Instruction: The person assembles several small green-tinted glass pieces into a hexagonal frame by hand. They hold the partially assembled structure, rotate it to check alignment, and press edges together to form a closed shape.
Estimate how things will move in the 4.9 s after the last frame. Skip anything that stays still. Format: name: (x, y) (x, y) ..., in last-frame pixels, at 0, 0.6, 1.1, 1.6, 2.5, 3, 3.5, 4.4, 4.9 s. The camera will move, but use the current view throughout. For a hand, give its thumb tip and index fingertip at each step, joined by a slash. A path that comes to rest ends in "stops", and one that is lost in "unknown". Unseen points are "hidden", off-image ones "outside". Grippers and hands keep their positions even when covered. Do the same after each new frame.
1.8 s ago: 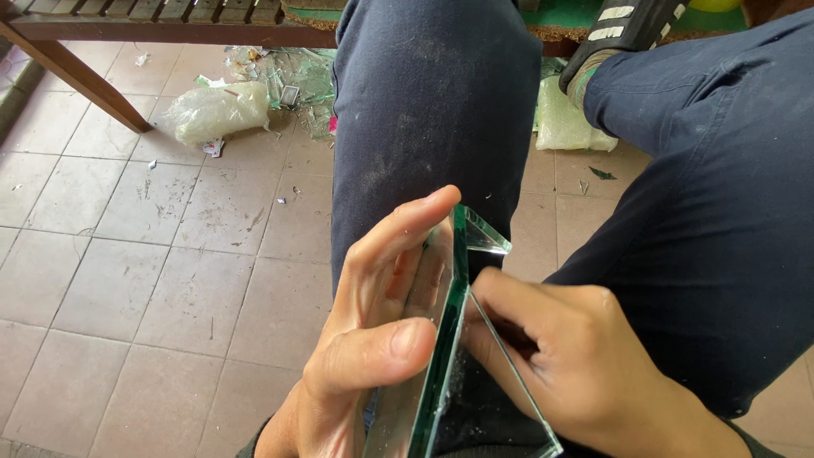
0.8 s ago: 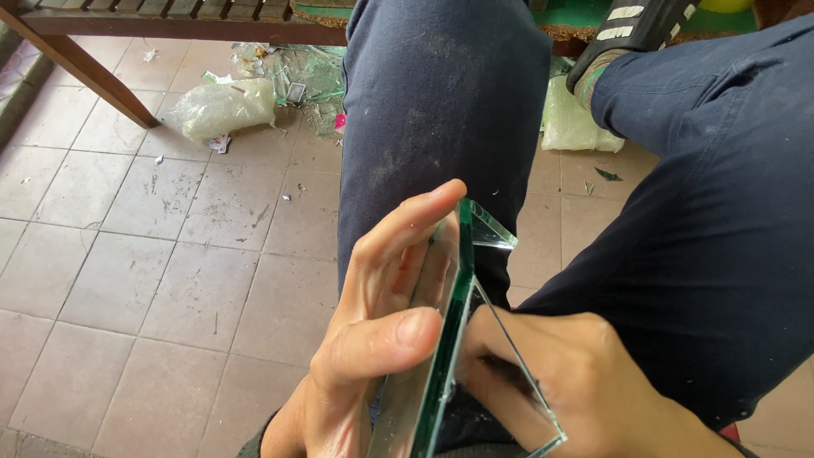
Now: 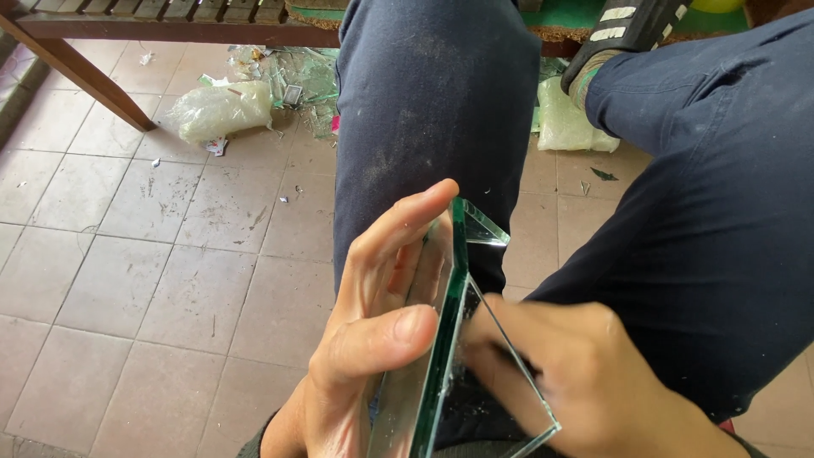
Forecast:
green-tinted glass assembly: (445, 338) (288, 321) (412, 362) outside (473, 456) outside outside outside outside
metal razor blade: hidden (578, 367) (745, 367) outside outside outside outside outside outside
left hand: (400, 415)/(431, 329) (212, 404)/(219, 169) (129, 381)/(386, 218) outside/(524, 374) (466, 442)/(451, 438) outside/(453, 453) outside/(456, 457) outside outside
right hand: (453, 350)/(466, 369) (534, 416)/(532, 339) (614, 389)/(581, 336) outside (563, 440)/(554, 434) outside outside outside outside

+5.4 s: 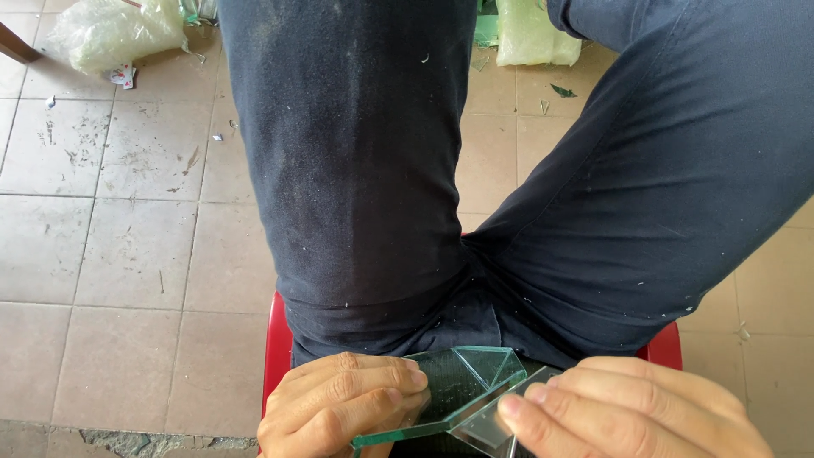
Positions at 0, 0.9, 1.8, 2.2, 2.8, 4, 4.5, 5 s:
metal razor blade: (496, 413) (501, 413) (481, 397) (474, 396) (475, 394) stops
left hand: (388, 429)/(405, 403) (397, 432)/(410, 402) (385, 403)/(406, 388) (395, 385)/(403, 386) (401, 382)/(405, 384) (412, 366)/(406, 377) (404, 388)/(411, 384) (403, 379)/(408, 385)
right hand: (505, 396)/(506, 401) (514, 391)/(514, 396) (527, 371)/(499, 368) (508, 370)/(482, 366) (512, 371)/(487, 367) (505, 374)/(489, 370) (519, 371)/(501, 370) (522, 368)/(501, 365)

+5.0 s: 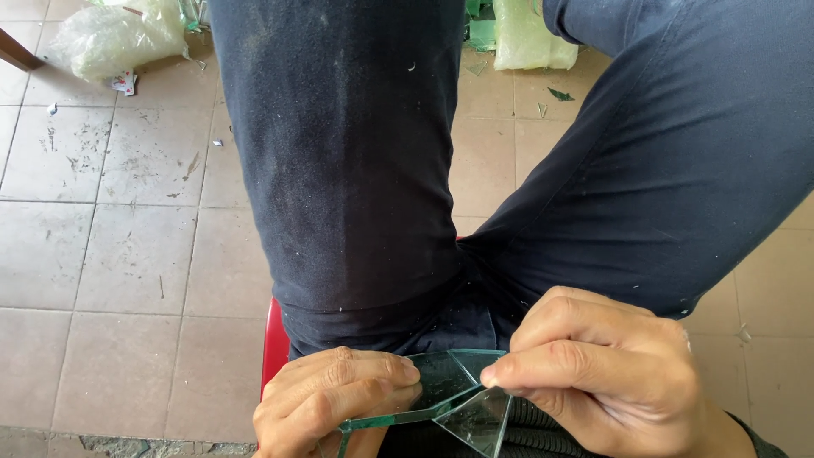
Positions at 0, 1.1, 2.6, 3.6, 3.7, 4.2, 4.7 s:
metal razor blade: (468, 402) (464, 407) (468, 406) (470, 407) (469, 407) (478, 416) (481, 405)
left hand: (392, 390)/(398, 395) (399, 390)/(400, 396) (403, 396)/(404, 397) (408, 388)/(406, 396) (409, 388)/(406, 396) (408, 393)/(405, 397) (401, 396)/(406, 395)
right hand: (510, 379)/(490, 376) (500, 388)/(484, 383) (507, 391)/(487, 381) (512, 392)/(490, 385) (508, 391)/(488, 386) (515, 393)/(493, 390) (521, 385)/(504, 386)

